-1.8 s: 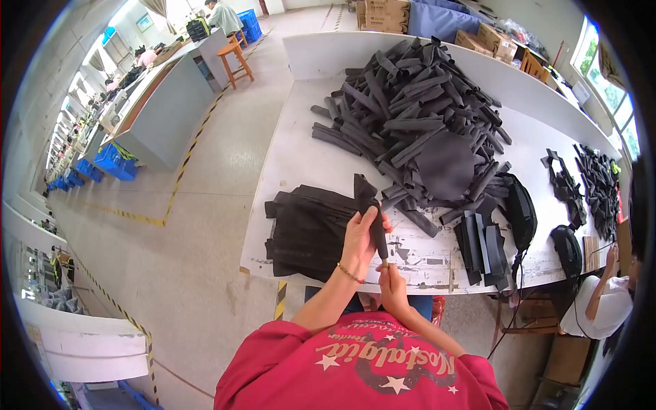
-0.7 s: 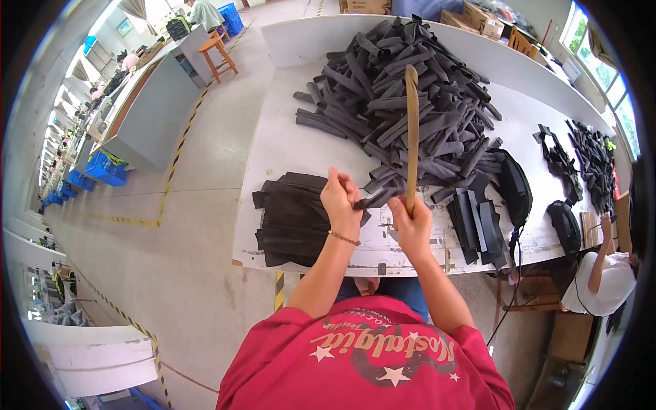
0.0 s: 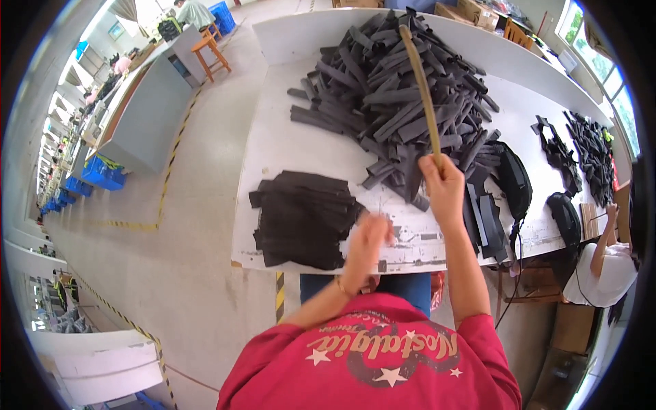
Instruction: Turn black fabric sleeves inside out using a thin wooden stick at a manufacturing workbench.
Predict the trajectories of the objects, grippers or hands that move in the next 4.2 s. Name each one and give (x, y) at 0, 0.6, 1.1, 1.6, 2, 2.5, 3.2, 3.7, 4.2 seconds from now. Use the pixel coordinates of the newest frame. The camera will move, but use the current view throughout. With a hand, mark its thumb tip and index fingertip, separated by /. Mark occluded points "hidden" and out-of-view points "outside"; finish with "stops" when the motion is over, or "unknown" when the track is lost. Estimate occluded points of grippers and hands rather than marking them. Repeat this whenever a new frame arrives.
thin wooden stick: (425, 100) (424, 64) (395, 160) (393, 196) (390, 201) (364, 202) (379, 269) (384, 223) (365, 219)
black fabric sleeve: (414, 176) (390, 130) hidden hidden hidden hidden hidden hidden hidden
black fabric sleeve: hidden hidden (309, 185) (320, 173) (322, 176) (359, 200) (295, 163) (325, 167) (317, 161)
left hand: (384, 222)/(390, 229) (322, 160)/(327, 162) (330, 185)/(329, 180) (335, 167)/(332, 164) (339, 167)/(339, 163) (344, 179)/(318, 167) (275, 130)/(287, 136) (308, 141)/(319, 141) (319, 142)/(324, 144)
right hand: (426, 159)/(423, 168) (418, 105)/(413, 109) (419, 199)/(416, 200) (422, 229)/(421, 228) (421, 232)/(421, 233) (390, 237)/(383, 220) (405, 298)/(404, 299) (411, 267)/(405, 270) (391, 255)/(387, 260)

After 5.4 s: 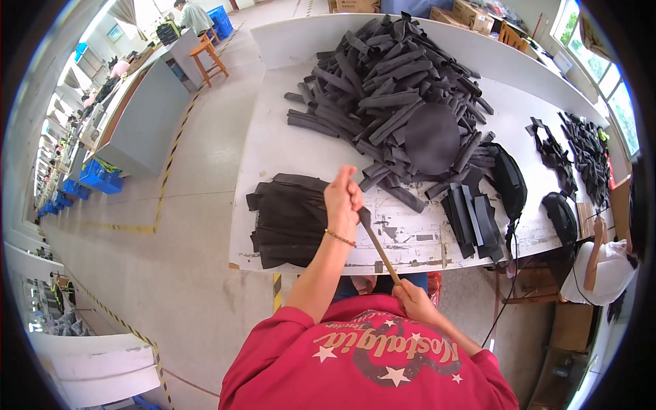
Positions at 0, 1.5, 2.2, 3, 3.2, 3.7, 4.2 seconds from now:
thin wooden stick: (380, 251) (410, 140) (466, 135) (409, 151) (422, 134) (429, 55) (386, 195)
black fabric sleeve: (357, 208) (376, 210) (389, 212) (388, 219) (396, 202) hidden hidden
left hand: (343, 164)/(355, 172) (361, 178)/(363, 179) (387, 200)/(386, 198) (339, 161)/(348, 162) (398, 215)/(399, 227) (340, 170)/(341, 166) (325, 174)/(324, 173)
right hand: (396, 287)/(397, 295) (396, 207)/(398, 206) (429, 191)/(425, 191) (398, 209)/(401, 211) (402, 189)/(405, 194) (430, 88)/(424, 88) (419, 224)/(417, 227)

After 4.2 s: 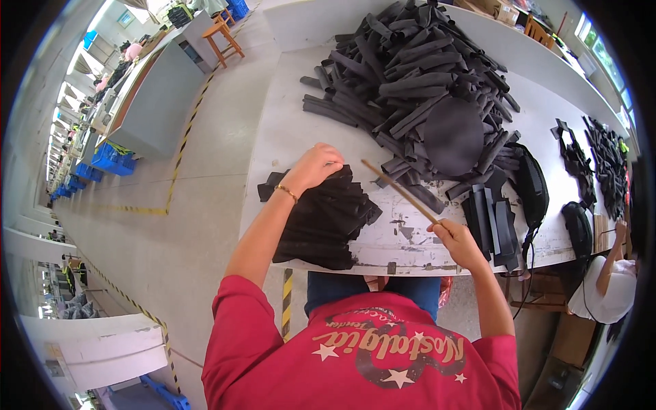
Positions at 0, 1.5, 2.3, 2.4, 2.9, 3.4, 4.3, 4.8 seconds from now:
thin wooden stick: (404, 194) (369, 205) (410, 218) (411, 219) (438, 227) (396, 229) (459, 143) (430, 152)
black fabric sleeve: (320, 176) (363, 201) (351, 196) (353, 190) (365, 156) (383, 238) (409, 219) (402, 241)
left hand: (340, 168)/(339, 166) (361, 184)/(371, 187) (323, 164)/(345, 172) (352, 169)/(389, 183) (371, 142)/(379, 147) (366, 172)/(369, 176) (426, 224)/(420, 217) (415, 206)/(415, 200)
right hand: (437, 228)/(434, 230) (388, 246)/(385, 244) (430, 262)/(426, 271) (428, 262)/(425, 271) (431, 275)/(433, 270) (406, 289)/(408, 286) (440, 200)/(437, 210) (425, 210)/(425, 222)

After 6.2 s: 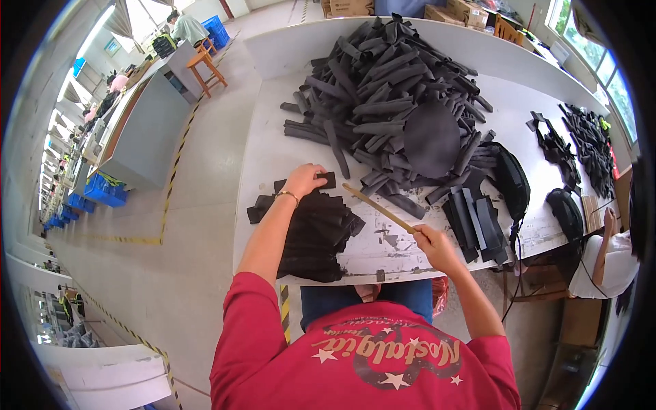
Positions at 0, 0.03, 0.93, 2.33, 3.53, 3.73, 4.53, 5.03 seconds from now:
thin wooden stick: (382, 210) (383, 209) (389, 199) (368, 245) (380, 265) (378, 257) (359, 193) (425, 140)
black fabric sleeve: (308, 183) (308, 182) (319, 176) (346, 211) (347, 222) (348, 215) (367, 227) (414, 227)
left hand: (324, 184)/(323, 174) (324, 184)/(324, 174) (330, 170)/(329, 168) (336, 185)/(345, 189) (321, 186)/(339, 189) (325, 192)/(351, 192) (325, 180)/(332, 185) (416, 240)/(414, 253)
right hand: (416, 235)/(414, 231) (416, 235)/(414, 231) (422, 226)/(421, 220) (381, 273)/(383, 275) (402, 300)/(402, 309) (402, 290)/(401, 300) (381, 249)/(385, 232) (426, 207)/(428, 208)

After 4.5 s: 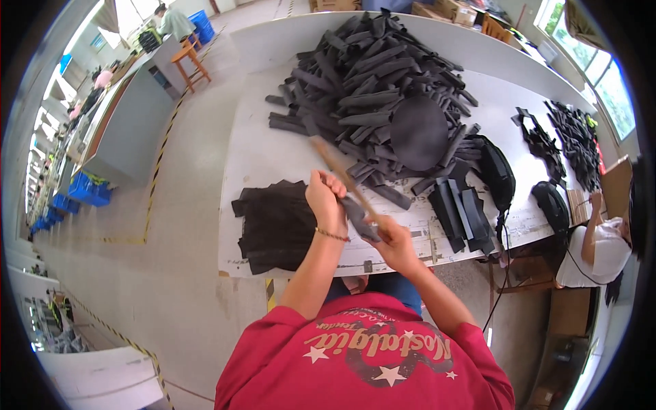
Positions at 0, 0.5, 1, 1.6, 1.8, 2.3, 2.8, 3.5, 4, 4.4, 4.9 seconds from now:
thin wooden stick: (348, 182) (416, 130) (428, 137) (383, 154) (387, 152) (397, 136) (461, 55) (383, 206) (381, 203) (384, 210) (337, 209)
black fabric sleeve: (357, 217) (404, 217) (412, 226) (390, 237) (390, 226) (385, 231) (403, 114) hidden hidden hidden hidden
black fabric sleeve: hidden hidden hidden hidden hidden hidden hidden (305, 195) (315, 193) (322, 193) (342, 215)
left hand: (314, 170)/(321, 175) (406, 230)/(405, 243) (387, 197)/(393, 198) (375, 185)/(388, 185) (372, 183)/(385, 184) (393, 205)/(391, 205) (364, 220)/(370, 219) (313, 192)/(313, 189) (327, 188)/(326, 185) (340, 191)/(341, 187) (334, 195)/(339, 190)
right hand: (371, 240)/(375, 222) (417, 196)/(418, 198) (428, 195)/(427, 195) (401, 209)/(402, 212) (402, 208)/(403, 212) (402, 203)/(402, 202) (435, 93)/(434, 96) (424, 224)/(422, 217) (425, 226)/(423, 220) (425, 230)/(422, 223) (367, 242)/(362, 233)

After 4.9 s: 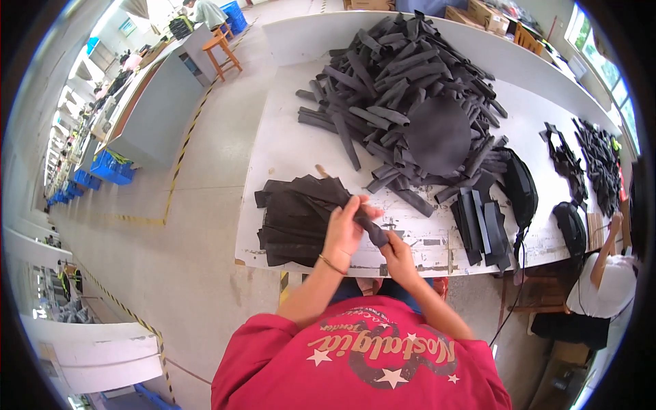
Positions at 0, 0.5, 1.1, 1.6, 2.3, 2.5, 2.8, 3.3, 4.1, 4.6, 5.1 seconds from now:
thin wooden stick: (357, 210) (379, 247) (399, 239) (390, 292) (367, 187) (415, 127) (510, 70) (418, 106) (447, 63) (402, 179) (402, 223)
black fabric sleeve: (361, 216) (363, 208) (384, 204) (312, 183) (401, 225) (414, 228) (440, 161) (380, 193) (400, 138) hidden hidden
left hand: (355, 196)/(359, 192) (350, 186)/(362, 189) (348, 177)/(370, 180) (294, 158)/(303, 169) (409, 219)/(412, 215) (418, 235)/(419, 251) (400, 273)/(398, 286) (384, 174)/(382, 168) (388, 206)/(391, 215) (334, 205)/(332, 201) (335, 199)/(332, 198)
right hand: (383, 245)/(380, 235) (385, 260)/(382, 256) (413, 278)/(409, 279) (415, 318)/(412, 315) (409, 219)/(412, 216) (430, 195)/(433, 197) (471, 114)/(464, 118) (398, 168)/(403, 151) (423, 115)/(429, 107) (435, 206)/(433, 196) (439, 243)/(437, 234)

